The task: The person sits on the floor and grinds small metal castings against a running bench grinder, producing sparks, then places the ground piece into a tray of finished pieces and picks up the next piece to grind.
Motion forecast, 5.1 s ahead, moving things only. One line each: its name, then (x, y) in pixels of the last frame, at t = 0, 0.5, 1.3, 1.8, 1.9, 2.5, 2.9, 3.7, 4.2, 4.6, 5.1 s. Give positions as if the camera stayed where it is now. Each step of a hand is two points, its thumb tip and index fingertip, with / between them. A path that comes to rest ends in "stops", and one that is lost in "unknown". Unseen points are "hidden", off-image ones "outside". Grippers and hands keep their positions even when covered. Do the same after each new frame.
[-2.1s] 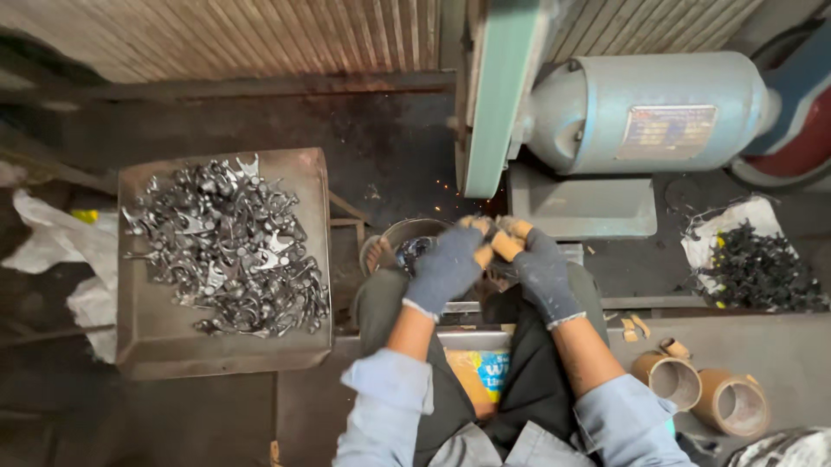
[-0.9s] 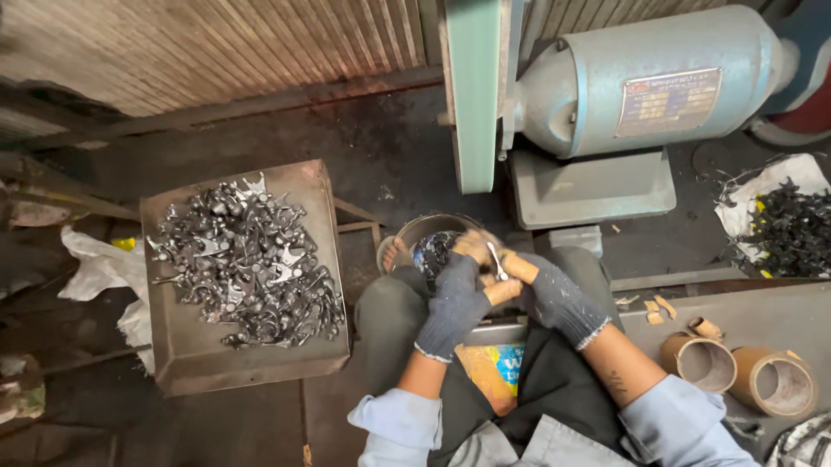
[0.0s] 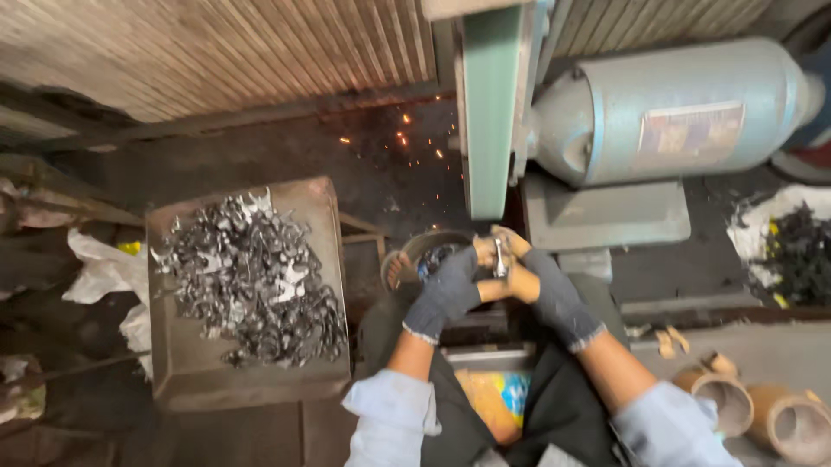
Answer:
small forked metal casting: (500, 256) (484, 226) (513, 222) hidden hidden hidden hidden hidden hidden hidden hidden
small forked metal casting: hidden hidden hidden (382, 271) (439, 290) (480, 228) (482, 231) (522, 221) (481, 225) (494, 224) (504, 231)
left hand: (506, 283)/(509, 248) (490, 252)/(498, 249) (459, 241)/(441, 221) (364, 277)/(350, 258) (421, 289)/(406, 266) (482, 242)/(475, 245) (482, 242)/(487, 238) (519, 235)/(522, 226) (483, 242)/(480, 238) (497, 244)/(493, 234) (490, 247)/(501, 245)
right hand: (492, 266)/(491, 237) (488, 227)/(482, 238) (532, 223)/(530, 210) (435, 309)/(428, 300) (452, 291)/(432, 289) (494, 232)/(478, 238) (493, 236)/(487, 235) (533, 223)/(531, 207) (484, 229)/(484, 228) (501, 226)/(501, 232) (499, 237)/(495, 231)

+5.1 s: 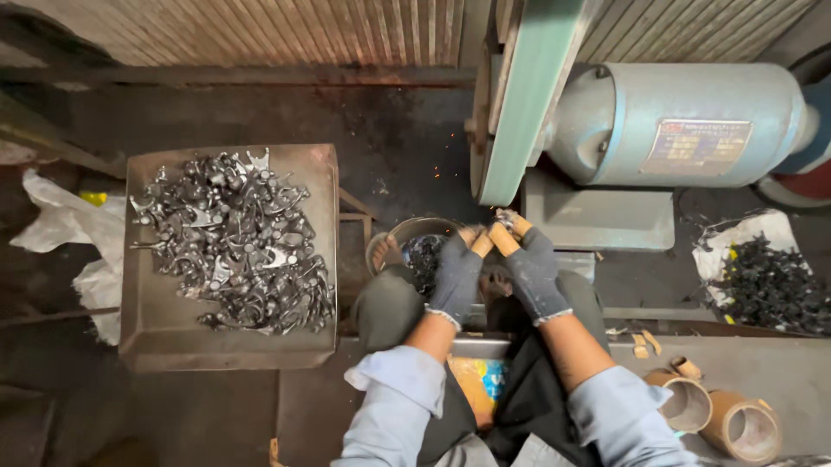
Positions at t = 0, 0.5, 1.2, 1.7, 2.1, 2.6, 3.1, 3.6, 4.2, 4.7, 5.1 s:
small forked metal casting: (503, 221) (476, 215) (500, 216) (510, 216) (495, 248) (492, 223) (498, 249) (493, 219) (502, 241) (490, 215) (518, 207)
left hand: (487, 235)/(496, 234) (477, 223)/(479, 216) (499, 229)/(491, 233) (511, 223)/(503, 225) (497, 277)/(499, 234) (496, 229)/(505, 224) (510, 285)/(493, 236) (502, 239)/(508, 227) (504, 284)/(509, 243) (494, 242)/(499, 239) (522, 218)/(529, 233)
right hand: (499, 226)/(494, 220) (488, 215)/(479, 225) (511, 216)/(501, 226) (524, 215)/(513, 226) (494, 265)/(495, 259) (486, 236)/(485, 228) (499, 267)/(488, 256) (490, 244)/(485, 221) (501, 246)/(487, 233) (489, 214)/(483, 227) (541, 205)/(532, 208)

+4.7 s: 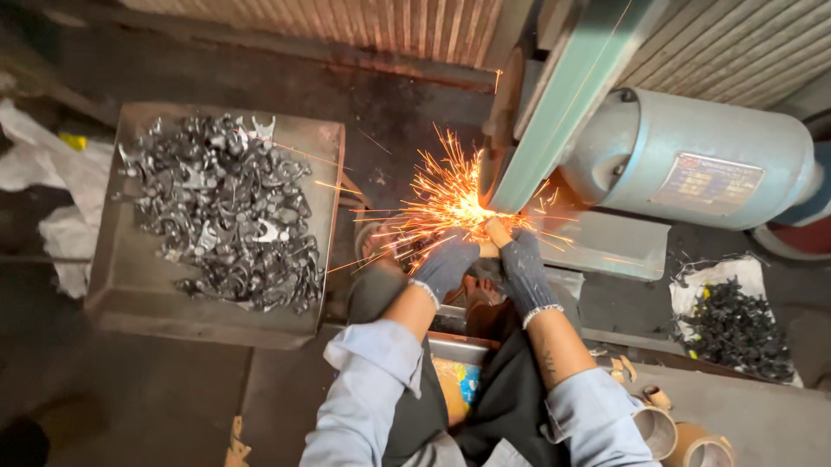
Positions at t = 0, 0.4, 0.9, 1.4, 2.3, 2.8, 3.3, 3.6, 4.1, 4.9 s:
small forked metal casting: (491, 222) (520, 218) hidden hidden hidden hidden hidden hidden hidden hidden
small forked metal casting: hidden hidden hidden (326, 188) (475, 218) (502, 224) (516, 226) (504, 238) (495, 220) (494, 218)
left hand: (491, 249)/(495, 247) (524, 231)/(528, 246) (353, 175)/(346, 165) (308, 188)/(296, 167) (480, 222)/(477, 219) (497, 228)/(494, 228) (514, 242)/(515, 232) (493, 255)/(491, 242) (493, 240)/(496, 225) (489, 232)/(503, 231)
right hand: (490, 221)/(482, 233) (542, 220)/(533, 222) (498, 258)/(509, 236) (425, 305)/(426, 276) (489, 216)/(469, 218) (513, 226)/(502, 223) (529, 233)/(532, 213) (502, 246)/(511, 228) (503, 223)/(504, 230) (497, 222)/(493, 228)

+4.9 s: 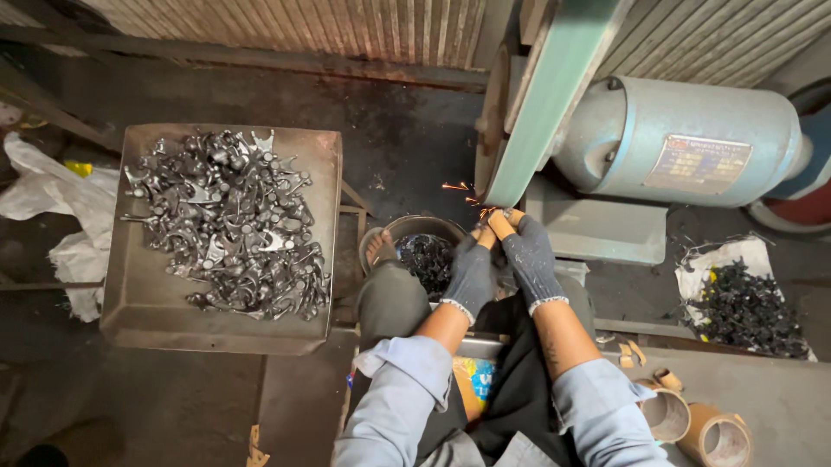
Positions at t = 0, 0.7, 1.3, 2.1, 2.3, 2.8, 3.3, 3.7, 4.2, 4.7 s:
small forked metal casting: (491, 214) (493, 217) (512, 218) (503, 231) (490, 230) (501, 259) (499, 230) (481, 224) (490, 229) (503, 227)
left hand: (488, 228)/(501, 226) (494, 223)/(490, 224) (511, 226)/(504, 228) (507, 252)/(512, 232) (494, 236)/(500, 225) (499, 285)/(492, 243) (508, 251)/(511, 234) (487, 222)/(489, 230) (497, 264)/(487, 230) (504, 249)/(502, 260)
right hand: (494, 217)/(490, 224) (507, 219)/(497, 227) (524, 221)/(513, 233) (498, 254)/(492, 225) (482, 241)/(483, 225) (493, 276)/(491, 252) (491, 257)/(484, 230) (478, 233)/(477, 238) (491, 238)/(481, 230) (513, 224)/(499, 227)

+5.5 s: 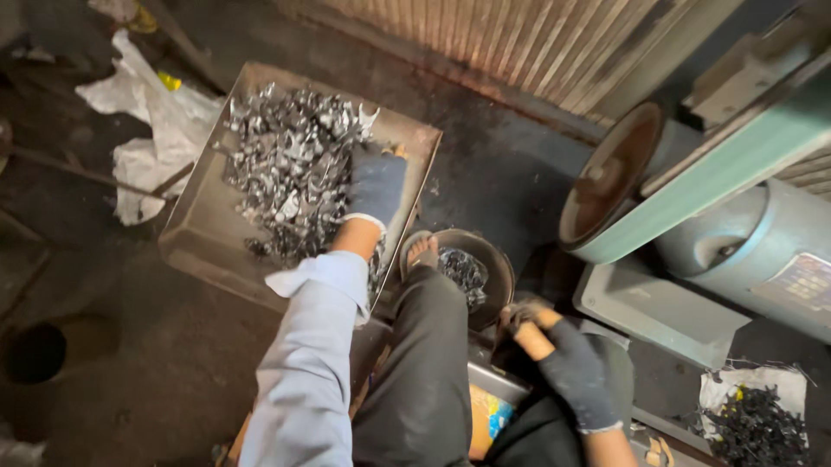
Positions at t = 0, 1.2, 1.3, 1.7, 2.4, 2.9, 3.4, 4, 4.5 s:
small forked metal casting: (367, 127) (545, 259) (544, 261) (567, 264) (566, 282) (564, 262) (565, 268) (555, 259) (563, 268)
left hand: (401, 166)/(401, 165) (544, 267)/(539, 265) (541, 270)/(542, 272) (560, 271)/(556, 267) (548, 307)/(545, 287) (553, 286)/(558, 273) (565, 282)/(564, 270) (550, 266)/(555, 259) (560, 274)/(551, 272)
right hand: (527, 330)/(528, 310) (556, 264)/(535, 262) (558, 270)/(543, 270) (582, 274)/(565, 272) (568, 289)/(578, 275) (571, 267)/(567, 270) (579, 277)/(564, 265) (564, 262)/(551, 268) (577, 273)/(563, 277)

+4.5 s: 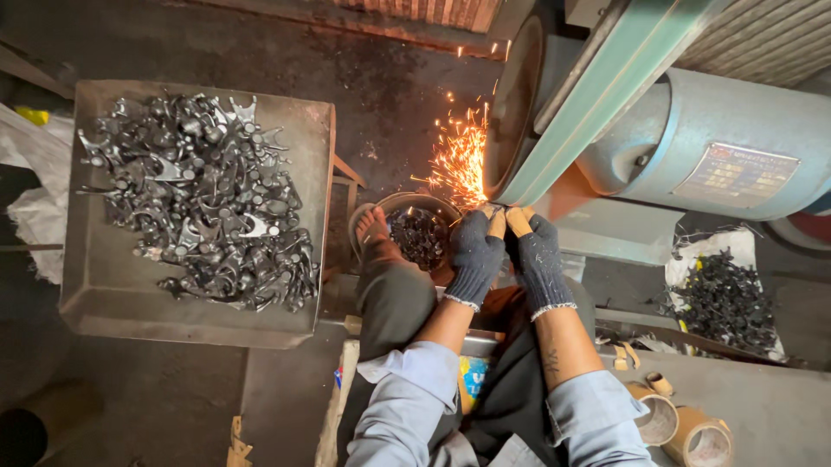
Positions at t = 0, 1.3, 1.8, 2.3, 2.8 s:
small forked metal casting: (500, 208) (513, 266) (495, 218) (506, 285) (498, 214)
left hand: (498, 215)/(490, 214) (509, 296)/(514, 255) (499, 237)/(506, 224) (520, 319)/(517, 272) (496, 212)/(505, 217)
right hand: (513, 209)/(502, 216) (516, 290)/(520, 245) (484, 242)/(490, 214) (514, 286)/(488, 280) (487, 235)/(488, 219)

